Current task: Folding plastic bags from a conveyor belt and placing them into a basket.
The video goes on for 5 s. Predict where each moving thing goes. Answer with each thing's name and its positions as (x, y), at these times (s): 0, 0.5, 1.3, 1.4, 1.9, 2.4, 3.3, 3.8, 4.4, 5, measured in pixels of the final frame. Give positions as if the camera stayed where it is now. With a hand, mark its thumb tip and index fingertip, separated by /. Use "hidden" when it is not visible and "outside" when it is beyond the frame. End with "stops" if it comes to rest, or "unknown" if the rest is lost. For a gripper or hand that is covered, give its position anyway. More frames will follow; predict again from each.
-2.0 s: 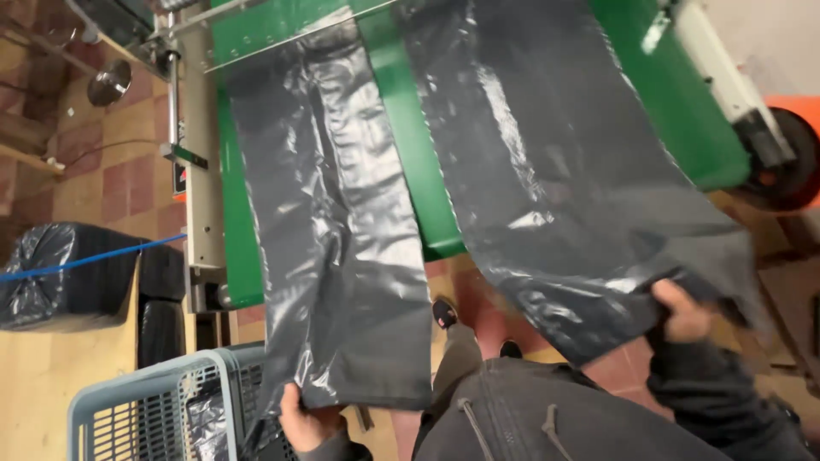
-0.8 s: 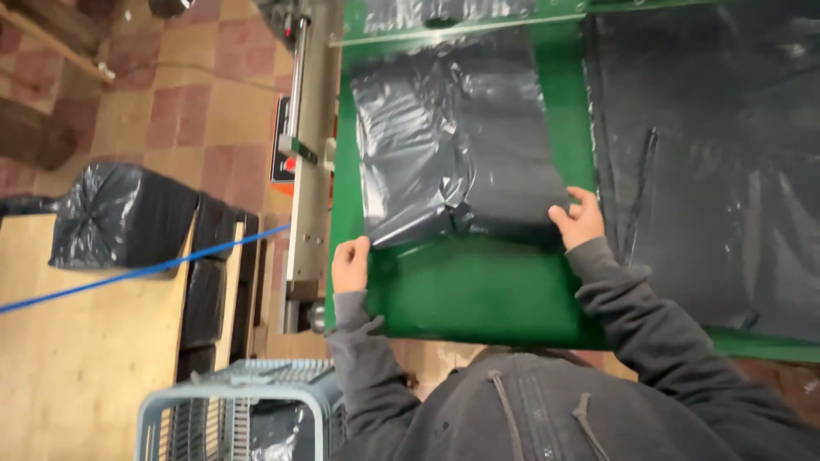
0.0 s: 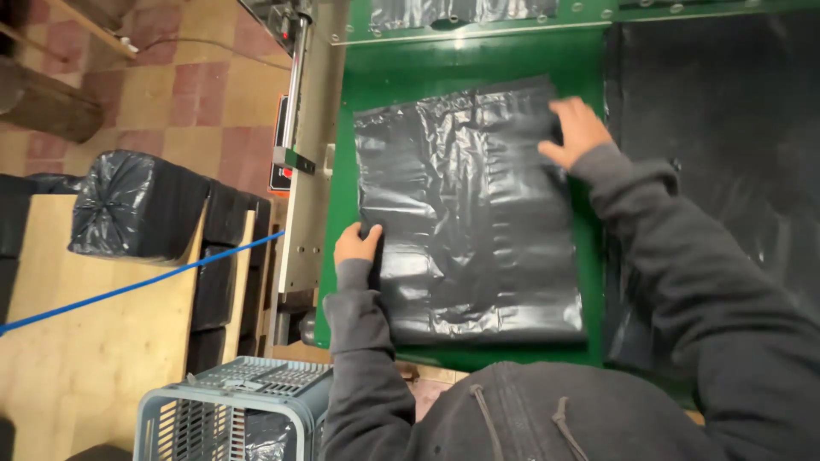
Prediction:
narrow black plastic bag: (468, 215) (470, 209) (479, 268) (472, 273) (446, 279) (435, 288) (447, 307) stops
wide black plastic bag: (724, 166) (724, 166) (724, 166) (724, 166) (724, 166) (724, 166) (708, 231) (746, 252) (703, 175) (702, 182)
left hand: (376, 229)/(361, 231) (429, 213)/(418, 193) (433, 235)/(422, 210) (462, 249)/(458, 226) (390, 351)/(382, 332) (378, 262)/(406, 294) (637, 293)/(604, 265) (600, 323)/(593, 313) (814, 224)/(809, 169) (664, 137)/(674, 135)
right hand: (539, 150)/(553, 106) (512, 116)/(516, 89) (444, 287)/(441, 250) (429, 267)/(431, 232) (412, 340)/(413, 299) (491, 315)/(488, 306) outside outside (811, 48)/outside outside

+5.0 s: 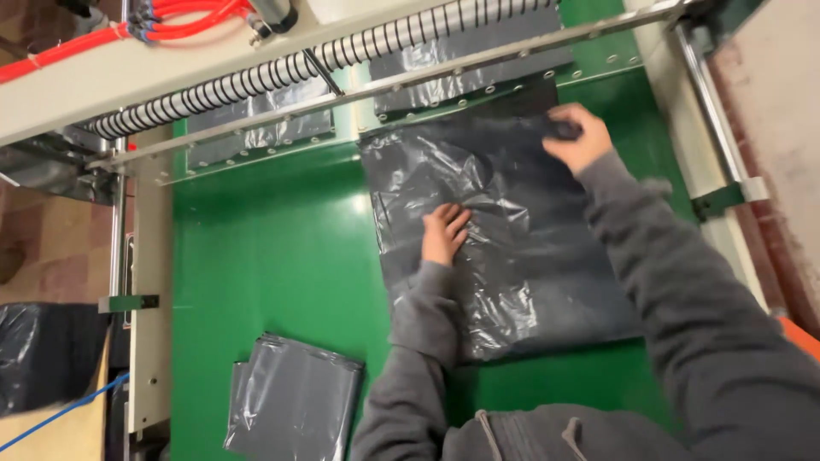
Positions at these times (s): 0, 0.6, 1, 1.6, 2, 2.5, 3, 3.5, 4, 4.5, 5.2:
narrow black plastic bag: (295, 400) (295, 400) (295, 400) (295, 400) (295, 400) (295, 400) (295, 400) (295, 400) hidden hidden outside
wide black plastic bag: (500, 230) (504, 271) (499, 263) (500, 283) (506, 286) (493, 299) (538, 353) (574, 309) (326, 369) outside (485, 330)
left hand: (432, 212)/(452, 204) (380, 260)/(374, 256) (392, 256)/(378, 239) (371, 263)/(363, 242) (498, 275)/(490, 240) (434, 388)/(431, 349) (485, 307)/(507, 355) (508, 300)/(482, 295) (261, 402)/(233, 398) outside (329, 406)/(302, 389)
right hand: (538, 146)/(552, 120) (640, 326)/(617, 309) (506, 249)/(507, 247) (512, 333)/(507, 326) (472, 271)/(471, 251) (519, 334)/(529, 286) (566, 437)/(570, 422) (610, 356)/(613, 343) (373, 388)/(385, 378) outside/(385, 445) (512, 363)/(520, 336)

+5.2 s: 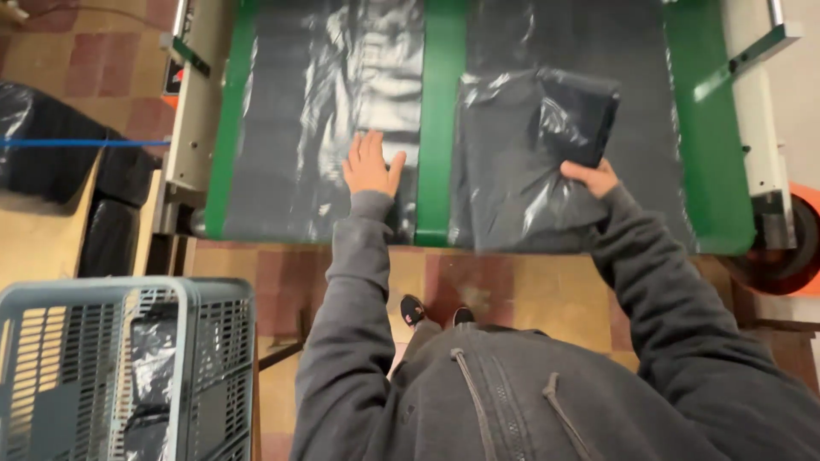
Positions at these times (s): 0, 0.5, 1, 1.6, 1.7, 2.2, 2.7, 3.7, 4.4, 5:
narrow black plastic bag: (519, 218) (529, 203) (539, 177) (548, 77) (548, 77) (548, 77) hidden hidden hidden hidden
wide black plastic bag: (532, 154) (541, 145) (534, 152) (537, 135) (547, 127) (557, 123) (499, 156) (448, 172) (443, 168) (457, 177)
left hand: (402, 155)/(379, 136) (413, 183)/(384, 153) (477, 178)/(465, 181) (496, 116)/(500, 89) (525, 83)/(528, 55) (552, 66)/(557, 53) (429, 145)/(431, 142) (391, 219)/(390, 209) (387, 223)/(386, 208) (428, 165)/(396, 146)
right hand: (558, 171)/(567, 154) (566, 154)/(581, 147) (606, 126)/(582, 139) (566, 105)/(577, 98) (564, 95)/(568, 96) (579, 105)/(598, 67) (537, 139)/(542, 150) (438, 112)/(442, 103) (428, 109)/(431, 98) (439, 169)/(423, 134)

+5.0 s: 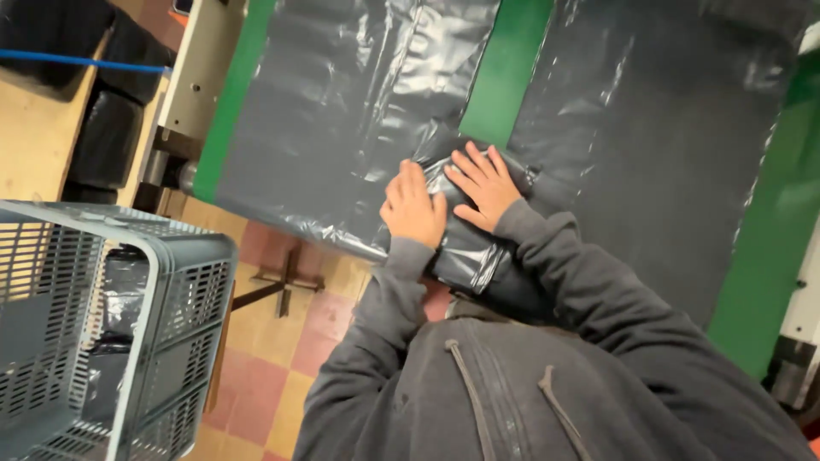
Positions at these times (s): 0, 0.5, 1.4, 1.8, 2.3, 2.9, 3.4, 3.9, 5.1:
wide black plastic bag: (471, 218) (460, 224) (458, 207) (453, 201) (202, 312) (125, 394) (138, 375) (108, 395) hidden
narrow black plastic bag: (352, 109) (352, 109) (352, 109) (352, 109) (352, 109) hidden hidden (358, 149) (404, 54)
left hand: (444, 193)/(416, 162) (385, 169)/(374, 154) (233, 16)/outside (317, 170)/(312, 109) (154, 407)/(147, 385) (80, 445)/(59, 431) (140, 404)/(128, 388) (262, 233)/(268, 235) outside
right hand: (453, 209)/(448, 162) (483, 188)/(494, 168) (503, 208)/(530, 203) (500, 208)/(528, 204) (250, 262)/(247, 252) (106, 351)/(113, 343) (40, 436)/(58, 430) (419, 252)/(439, 252) outside

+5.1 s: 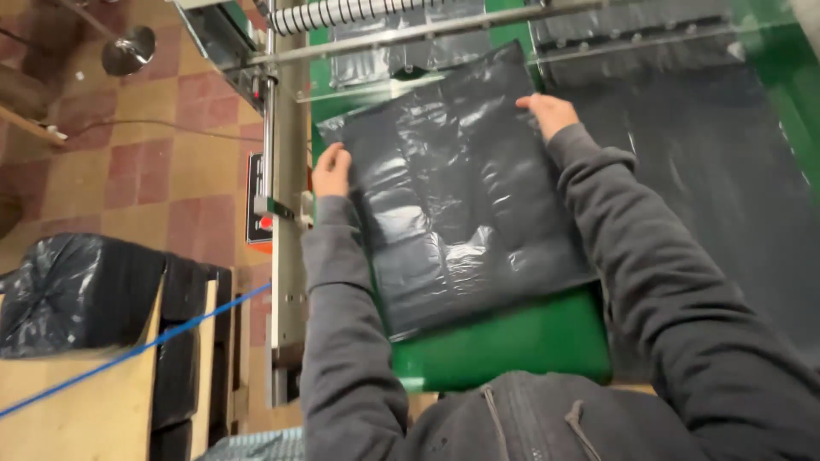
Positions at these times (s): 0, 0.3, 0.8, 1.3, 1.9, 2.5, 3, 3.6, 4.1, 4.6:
narrow black plastic bag: (455, 199) (458, 215) (443, 204) (485, 250) (493, 255) (498, 283) (483, 279) stops
wide black plastic bag: (698, 205) (698, 205) (698, 205) (698, 205) (698, 205) (698, 205) (619, 244) (715, 333) (666, 210) (631, 222)
left hand: (344, 155)/(340, 145) (374, 170)/(357, 149) (459, 184)/(453, 167) (356, 244)/(348, 232) (437, 341)/(434, 330) (437, 289)/(427, 297) (616, 450)/(572, 433) outside (691, 224)/(689, 202) (596, 173)/(590, 145)
right hand: (536, 98)/(521, 105) (505, 116)/(524, 101) (499, 112)/(527, 90) (567, 251)/(562, 247) (471, 354)/(461, 301) (545, 312)/(541, 313) (791, 388)/(811, 373) outside outside (770, 108)/(786, 87)

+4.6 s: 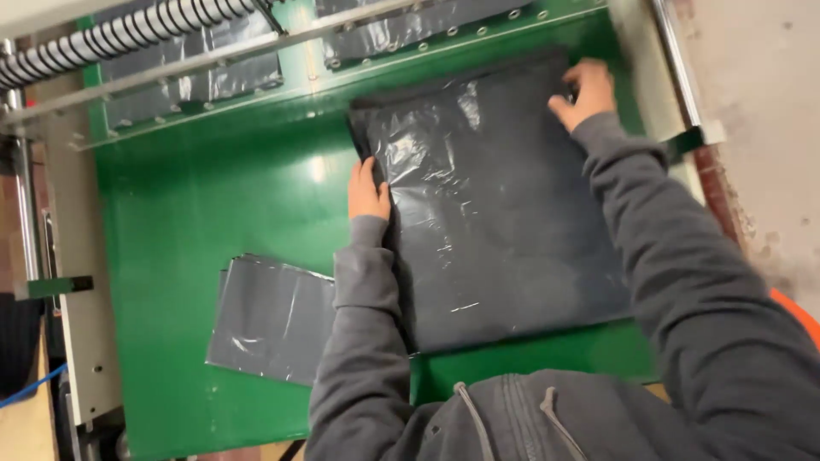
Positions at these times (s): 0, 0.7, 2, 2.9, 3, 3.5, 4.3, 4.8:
wide black plastic bag: (493, 205) (509, 249) (497, 255) (535, 264) (552, 254) (406, 245) (366, 252) (339, 270)
left hand: (384, 188)/(371, 161) (358, 205)/(404, 195) (446, 359)/(428, 328) (474, 277)/(457, 279) (491, 273)/(470, 271) (279, 330)/(266, 322) (229, 334)/(222, 336) (218, 305)/(216, 310)
right hand: (553, 103)/(562, 80) (571, 186)/(558, 170) (535, 322)/(539, 277) (595, 331)/(589, 310) (610, 331)/(609, 311) (445, 283)/(450, 263) (358, 274)/(361, 263) (355, 287)/(355, 270)

